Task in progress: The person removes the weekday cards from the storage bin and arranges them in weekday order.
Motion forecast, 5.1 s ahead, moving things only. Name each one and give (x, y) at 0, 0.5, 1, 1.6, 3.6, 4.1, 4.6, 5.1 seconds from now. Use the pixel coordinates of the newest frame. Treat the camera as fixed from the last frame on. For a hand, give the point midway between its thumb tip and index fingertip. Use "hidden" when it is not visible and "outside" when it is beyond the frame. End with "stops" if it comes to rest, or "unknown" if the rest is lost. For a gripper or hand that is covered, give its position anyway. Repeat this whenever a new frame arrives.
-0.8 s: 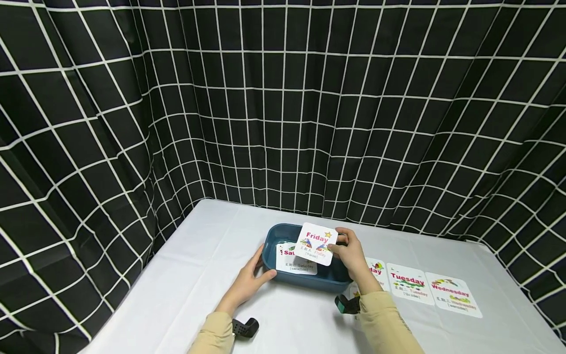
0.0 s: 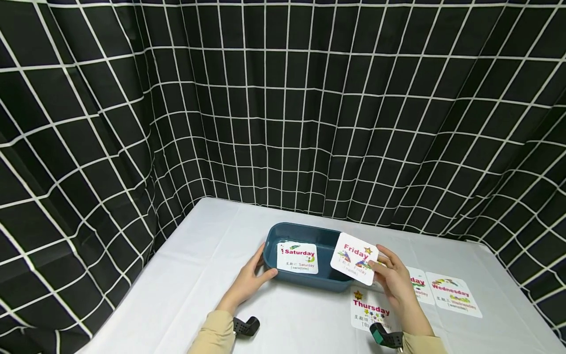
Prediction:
white Friday flashcard: (355, 259) (384, 283) (408, 301) (419, 320) hidden (419, 326) stops
right hand: (380, 253) (410, 274) (434, 290) (440, 304) unknown

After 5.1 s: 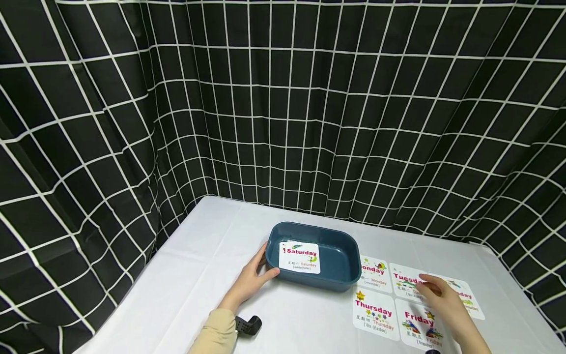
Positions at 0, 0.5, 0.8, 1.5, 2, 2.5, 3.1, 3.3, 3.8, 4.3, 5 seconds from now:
right hand: (427, 279) (397, 258) (380, 251) (351, 244) (336, 242) (327, 241) (322, 242) (321, 243) (318, 247) (320, 250) (320, 252)

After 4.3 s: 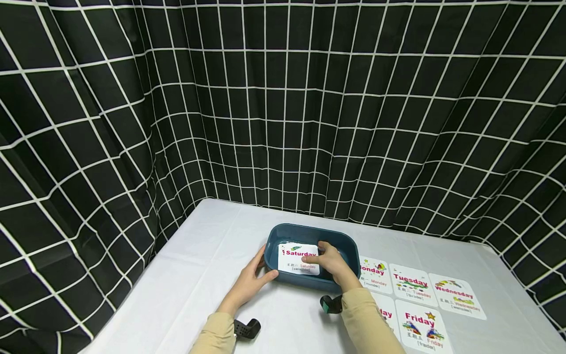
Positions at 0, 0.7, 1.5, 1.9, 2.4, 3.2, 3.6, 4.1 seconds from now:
white Saturday flashcard: (298, 259) (299, 259) (300, 260) (300, 262) (301, 260) (302, 256) (308, 254) (318, 248)
right hand: (319, 251) (318, 253) (320, 258) (318, 261) (320, 258) (324, 249) (330, 246) (341, 242)

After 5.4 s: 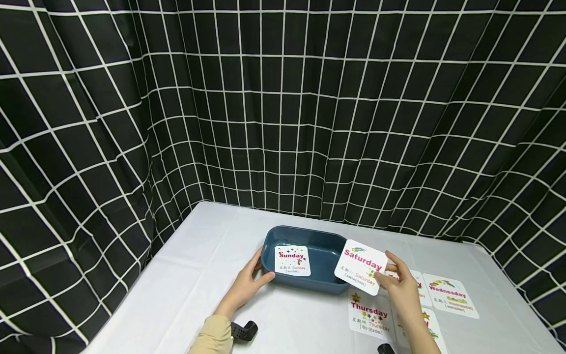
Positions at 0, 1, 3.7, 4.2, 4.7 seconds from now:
white Saturday flashcard: (361, 266) (409, 299) hidden hidden (465, 336)
right hand: (390, 262) (442, 297) unknown

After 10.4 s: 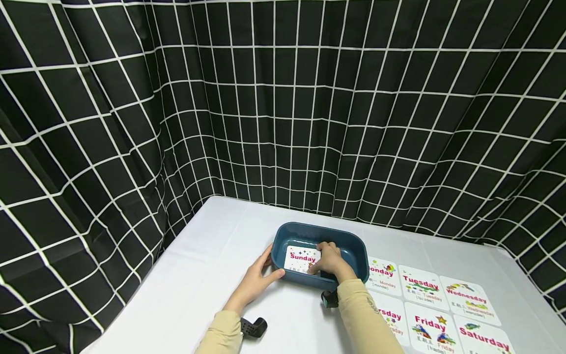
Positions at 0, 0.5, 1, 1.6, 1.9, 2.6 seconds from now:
white Sunday flashcard: (302, 261) (304, 259) (307, 257) (310, 254) (312, 254) (331, 258)
right hand: (321, 261) (324, 256) (328, 251) (331, 246) (336, 246) (357, 251)

